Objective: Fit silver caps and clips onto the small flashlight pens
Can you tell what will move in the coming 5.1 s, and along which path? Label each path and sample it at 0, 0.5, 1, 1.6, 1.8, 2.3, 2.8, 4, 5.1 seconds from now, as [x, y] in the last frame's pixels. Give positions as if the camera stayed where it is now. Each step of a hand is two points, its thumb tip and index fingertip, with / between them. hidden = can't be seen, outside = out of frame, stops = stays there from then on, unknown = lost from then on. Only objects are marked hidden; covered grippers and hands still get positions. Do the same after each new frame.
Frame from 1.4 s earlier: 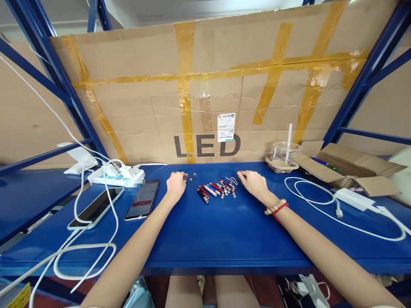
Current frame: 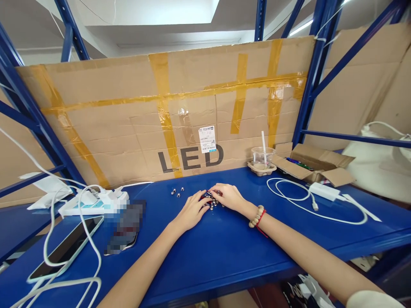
left hand: [209, 206]/[213, 201] [200, 199]/[201, 197] [199, 202]/[199, 197] [199, 195]/[200, 195] [197, 193]/[199, 194] [198, 193]/[200, 193] [202, 196]/[202, 196] [207, 200]/[202, 206] [206, 202]/[203, 208]
right hand: [212, 191]/[208, 193] [210, 195]/[208, 197] [207, 210]/[211, 209] [207, 205]/[207, 205] [207, 205]/[207, 204] [207, 204]/[208, 205] [207, 204]/[209, 203] [205, 195]/[205, 197] [204, 197]/[206, 199]

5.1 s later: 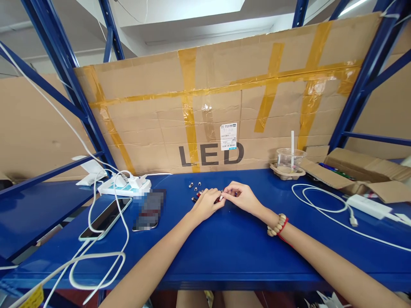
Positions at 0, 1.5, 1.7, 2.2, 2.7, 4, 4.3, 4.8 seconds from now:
left hand: [224, 198]/[220, 203] [224, 196]/[225, 198] [224, 196]/[226, 197] [223, 196]/[225, 195] [224, 194]/[222, 197] [224, 194]/[223, 197] [222, 195]/[225, 195] [217, 193]/[222, 190]
right hand: [222, 193]/[224, 196] [223, 199]/[225, 197] [224, 197]/[226, 197] [226, 199]/[226, 196] [227, 201]/[227, 201] [223, 190]/[221, 191] [232, 179]/[227, 182] [224, 197]/[223, 195]

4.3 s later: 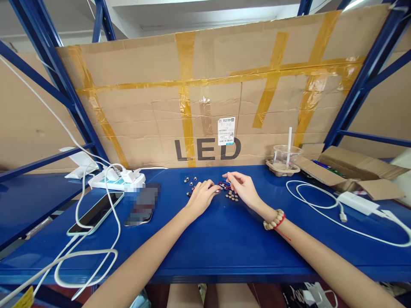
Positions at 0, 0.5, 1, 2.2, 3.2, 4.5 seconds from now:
right hand: [228, 174]/[223, 177] [220, 192]/[219, 190] [224, 193]/[223, 195] [218, 188]/[218, 190] [218, 197]/[217, 198] [218, 189]/[216, 186]

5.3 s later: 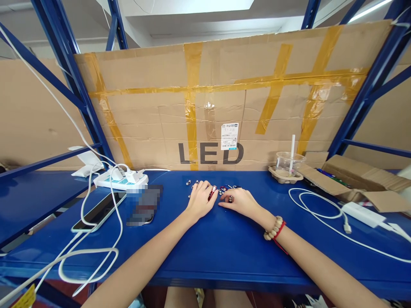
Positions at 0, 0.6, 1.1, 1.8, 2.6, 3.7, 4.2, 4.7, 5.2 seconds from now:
left hand: [216, 190]/[214, 195] [217, 190]/[215, 195] [217, 190]/[214, 194] [218, 191]/[215, 195] [220, 195]/[218, 198] [208, 193]/[216, 195] [209, 192]/[215, 199] [210, 194]/[216, 201] [207, 192]/[212, 197]
right hand: [220, 203]/[221, 202] [220, 203]/[216, 197] [220, 202]/[221, 202] [223, 192]/[221, 193] [220, 194]/[215, 189] [215, 206]/[216, 206] [217, 203]/[214, 204] [218, 200]/[213, 200] [219, 209]/[214, 209]

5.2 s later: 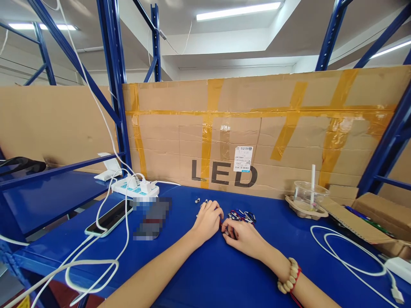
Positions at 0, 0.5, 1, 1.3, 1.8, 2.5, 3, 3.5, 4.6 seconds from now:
left hand: [216, 213]/[221, 219] [218, 214]/[220, 219] [175, 199]/[165, 192] [139, 209]/[121, 206] [243, 235]/[247, 218] [238, 232]/[229, 207] [151, 168]/[130, 165] [144, 177]/[123, 183] [232, 240]/[233, 236]
right hand: [228, 235]/[223, 234] [224, 233]/[221, 233] [223, 232]/[219, 232] [224, 230]/[220, 231] [231, 225]/[231, 230] [228, 227]/[227, 230] [227, 225]/[221, 223] [227, 227]/[222, 226] [231, 228]/[232, 237]

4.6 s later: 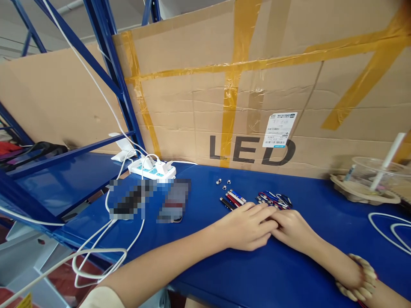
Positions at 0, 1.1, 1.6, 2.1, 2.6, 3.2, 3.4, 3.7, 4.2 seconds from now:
red flashlight pen: hidden [261, 213] [257, 209] [263, 208] [264, 227] [261, 229] [263, 231] [261, 231] [259, 224]
left hand: [273, 234]/[270, 226] [255, 217]/[257, 212] [259, 207]/[258, 208] [263, 209]/[258, 213] [273, 235]/[260, 229] [274, 237]/[260, 230] [275, 237]/[260, 229] [274, 235]/[259, 228] [268, 227]/[255, 223]
right hand: [267, 217]/[267, 226] [263, 214]/[264, 215] [277, 200]/[270, 200] [277, 205]/[272, 198] [274, 204]/[271, 202] [269, 207]/[269, 205] [269, 206]/[269, 206] [271, 204]/[271, 203] [267, 214]/[263, 210]

